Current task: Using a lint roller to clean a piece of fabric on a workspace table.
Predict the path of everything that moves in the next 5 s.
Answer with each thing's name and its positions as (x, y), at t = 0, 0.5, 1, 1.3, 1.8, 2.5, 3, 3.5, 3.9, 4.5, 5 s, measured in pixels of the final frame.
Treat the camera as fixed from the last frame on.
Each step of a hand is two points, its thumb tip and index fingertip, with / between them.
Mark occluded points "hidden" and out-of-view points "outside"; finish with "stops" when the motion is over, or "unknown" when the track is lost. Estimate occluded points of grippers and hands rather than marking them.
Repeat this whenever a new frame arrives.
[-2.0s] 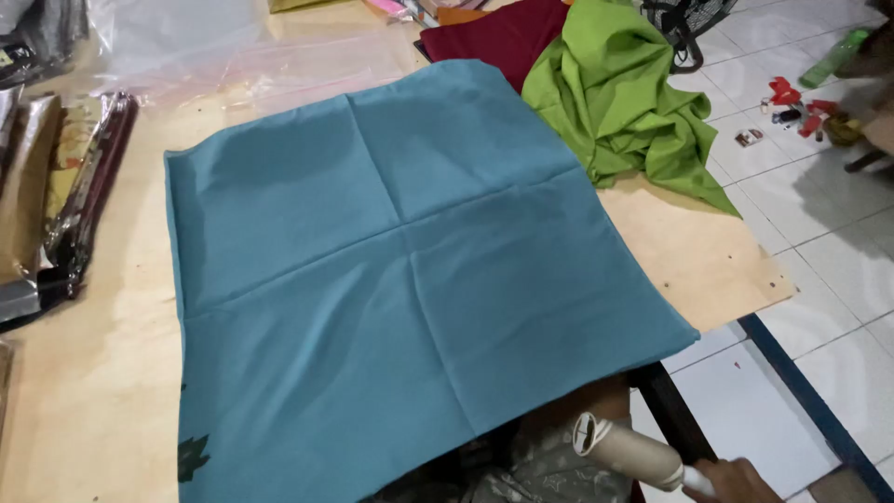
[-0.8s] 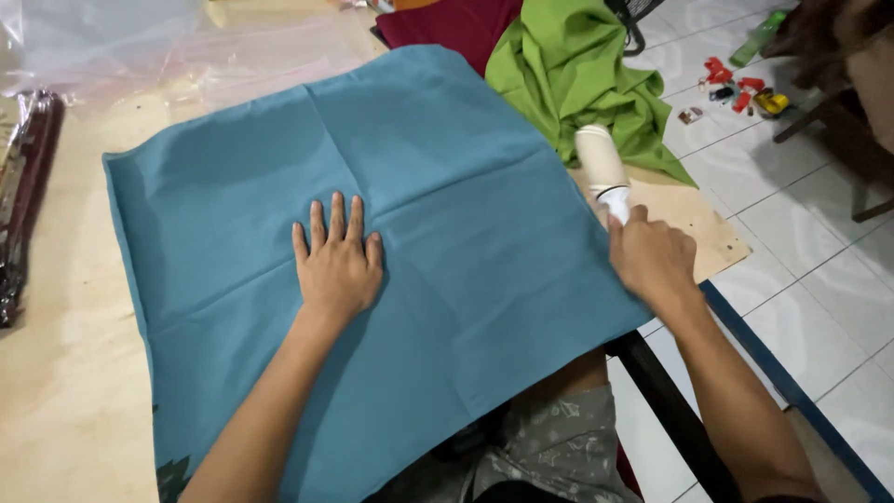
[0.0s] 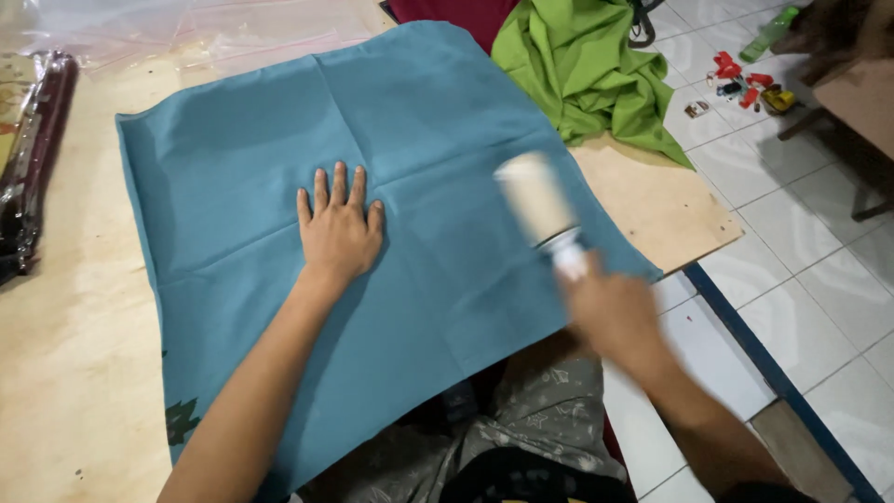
lint roller with white handle: (542, 210) (664, 219) (503, 323) (680, 248) (575, 270) (609, 253) (534, 299) (601, 222) (452, 200) (544, 160) (417, 200)
left hand: (379, 206)/(361, 173) (378, 208)/(355, 178) (379, 210)/(365, 217) (378, 208)/(362, 226) (379, 208)/(361, 227) (379, 209)/(362, 232) (380, 209)/(360, 228) (379, 209)/(360, 229) (374, 210)/(357, 229) (409, 200)/(392, 224) (417, 263)/(395, 259)
right hand: (564, 283)/(592, 275) (665, 260)/(687, 276) (559, 380)/(573, 376) (686, 301)/(708, 323) (611, 332)/(624, 338) (639, 314)/(659, 319) (587, 350)/(608, 362) (629, 291)/(645, 297) (496, 242)/(520, 246) (578, 213)/(550, 245) (450, 214)/(468, 200)

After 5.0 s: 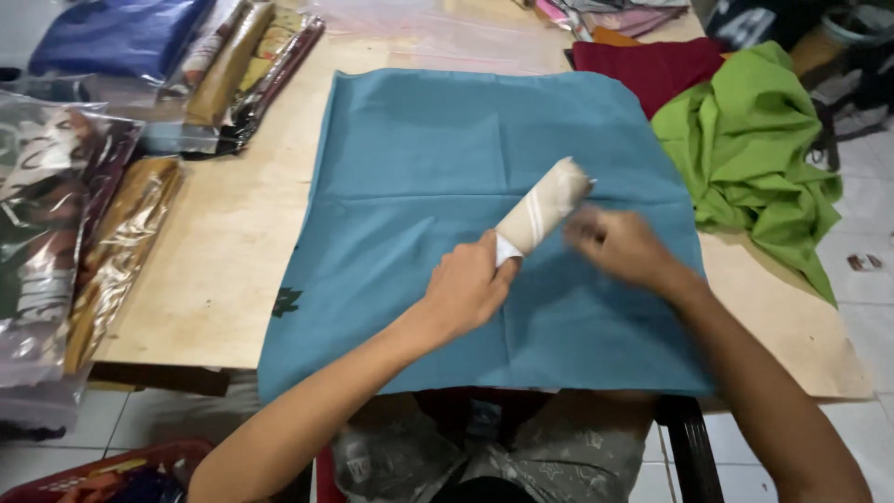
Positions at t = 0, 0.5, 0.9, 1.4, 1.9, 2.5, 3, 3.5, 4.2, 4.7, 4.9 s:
lint roller with white handle: (536, 214) (474, 215) (371, 214) (449, 216) (326, 249) (355, 318) (370, 331) (425, 337) (399, 359) (290, 344) (312, 337)
left hand: (513, 265)/(494, 256) (455, 254)/(434, 259) (376, 272)/(352, 279) (448, 277)/(427, 298) (341, 305)/(336, 322) (365, 391)/(337, 414) (375, 408)/(349, 425) (420, 410)/(396, 419) (379, 432)/(349, 451) (303, 414)/(279, 454) (319, 411)/(296, 444)
right hand: (559, 238)/(578, 234) (573, 202)/(575, 177) (577, 202)/(579, 175) (580, 201)/(581, 175) (579, 201)/(580, 174) (580, 204)/(579, 177) (579, 201)/(579, 177) (581, 201)/(579, 176) (581, 201)/(580, 178) (580, 200)/(579, 176) (582, 198)/(596, 164)

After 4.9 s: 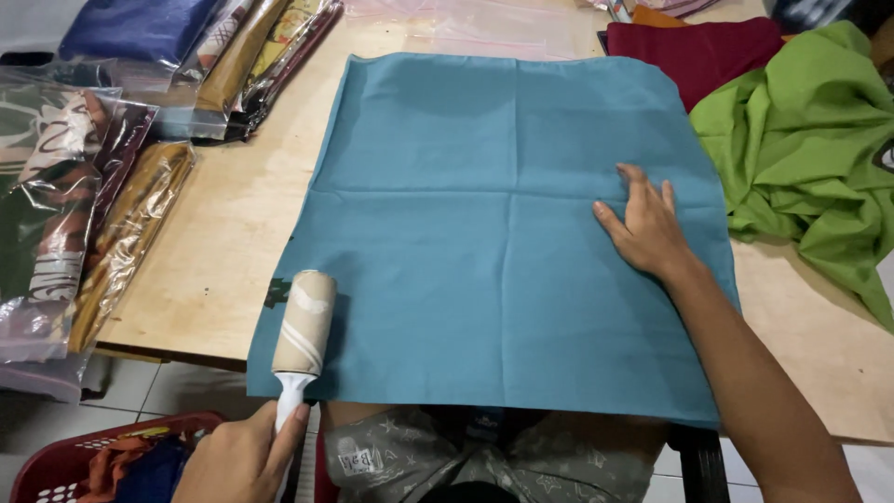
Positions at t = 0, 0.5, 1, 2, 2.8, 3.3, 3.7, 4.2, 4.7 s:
lint roller with white handle: (303, 335) (354, 319) (467, 202) (567, 112) (624, 150) (549, 103) (683, 81) (591, 80) (615, 35)
left hand: (303, 412)/(281, 442) (344, 398)/(315, 420) (454, 264)/(429, 298) (597, 175)/(574, 188) (551, 173)/(528, 140) (532, 167)/(505, 127) (532, 163)/(504, 121) (498, 131)/(471, 98) (496, 131)/(469, 101)
right hand: (597, 205)/(617, 167) (605, 197)/(621, 181) (603, 195)/(620, 183) (602, 185)/(594, 172) (607, 205)/(613, 208) (560, 141)/(582, 154) (671, 126)/(687, 146) (617, 115)/(640, 142) (628, 90)/(643, 119)

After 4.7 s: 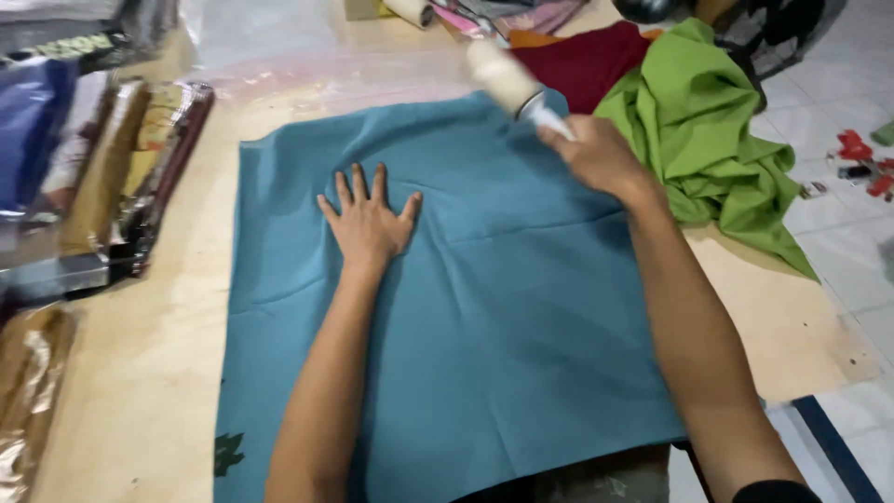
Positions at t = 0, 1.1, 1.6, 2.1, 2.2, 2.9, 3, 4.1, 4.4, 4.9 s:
lint roller with white handle: (510, 84) (499, 207) (575, 160) (562, 180) (588, 165) (508, 141) (545, 121) (592, 92) (458, 113) (544, 72)
left hand: (419, 197)/(382, 171) (453, 214)/(430, 179) (466, 214)/(438, 180) (463, 215)/(436, 181) (462, 215)/(435, 181) (454, 217)/(426, 183) (455, 218)/(426, 183) (442, 173)/(407, 144) (441, 174)/(406, 144) (450, 150)/(422, 144)
right hand: (539, 135)/(559, 154) (529, 256)/(551, 248) (586, 221)/(605, 219) (583, 226)/(601, 226) (602, 217)/(622, 218) (533, 179)/(550, 181) (556, 168)/(572, 173) (585, 126)/(599, 139) (483, 155)/(500, 157) (538, 119)/(549, 130)

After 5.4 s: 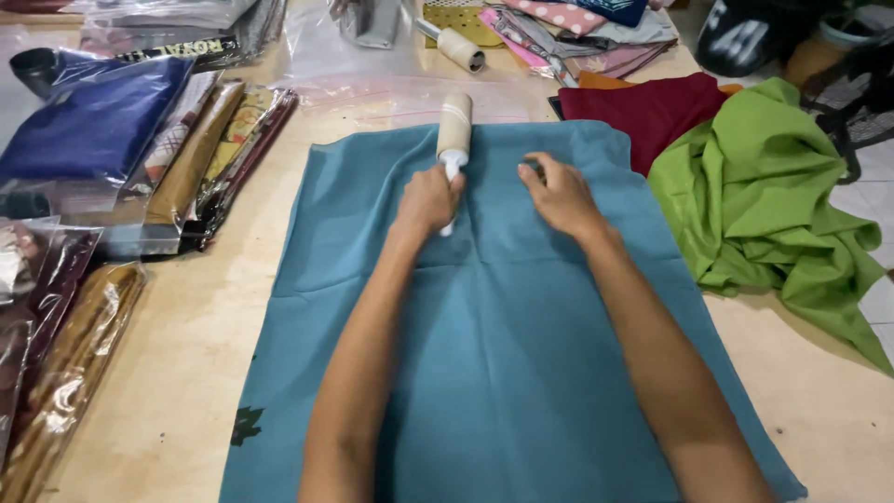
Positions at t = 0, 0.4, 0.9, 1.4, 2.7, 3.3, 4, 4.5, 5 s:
lint roller with white handle: (454, 137) (318, 150) (412, 197) (269, 173) (373, 233) (360, 173) (322, 256) (351, 124) (426, 228)
left hand: (462, 177)/(445, 185) (315, 188)/(313, 197) (393, 237)/(378, 239) (281, 217)/(265, 225) (369, 281)/(357, 300) (390, 221)/(388, 242) (357, 334)/(335, 343) (349, 338)/(340, 339) (350, 331)/(333, 339)
right hand: (518, 172)/(522, 161) (518, 197)/(534, 174) (515, 195)/(531, 174) (515, 196)/(531, 174) (514, 195)/(530, 174) (462, 181)/(458, 189) (368, 263)/(364, 249) (382, 145)/(382, 130) (467, 237)/(460, 215)

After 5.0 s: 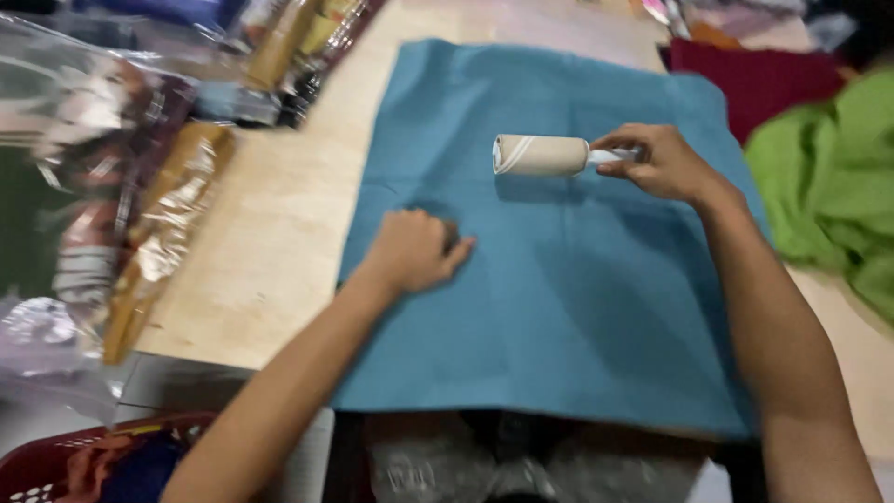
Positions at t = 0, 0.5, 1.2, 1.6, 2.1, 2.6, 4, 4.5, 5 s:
lint roller with white handle: (552, 155) (602, 193) (588, 88) (639, 72) (691, 144) (749, 90) (802, 173) (614, 268) (666, 237)
left hand: (471, 243)/(442, 250) (534, 283)/(511, 272) (590, 304)/(565, 290) (595, 294)/(579, 270) (607, 297)/(608, 241) (615, 285)/(619, 230) (595, 276)/(586, 225) (582, 277)/(553, 207) (587, 286)/(552, 209)
right hand: (596, 172)/(592, 148) (635, 218)/(639, 197) (617, 111)/(620, 91) (669, 101)/(677, 81) (720, 166)/(728, 146) (761, 131)/(765, 127) (791, 216)/(810, 217) (640, 323)/(647, 308) (687, 299)/(697, 284)

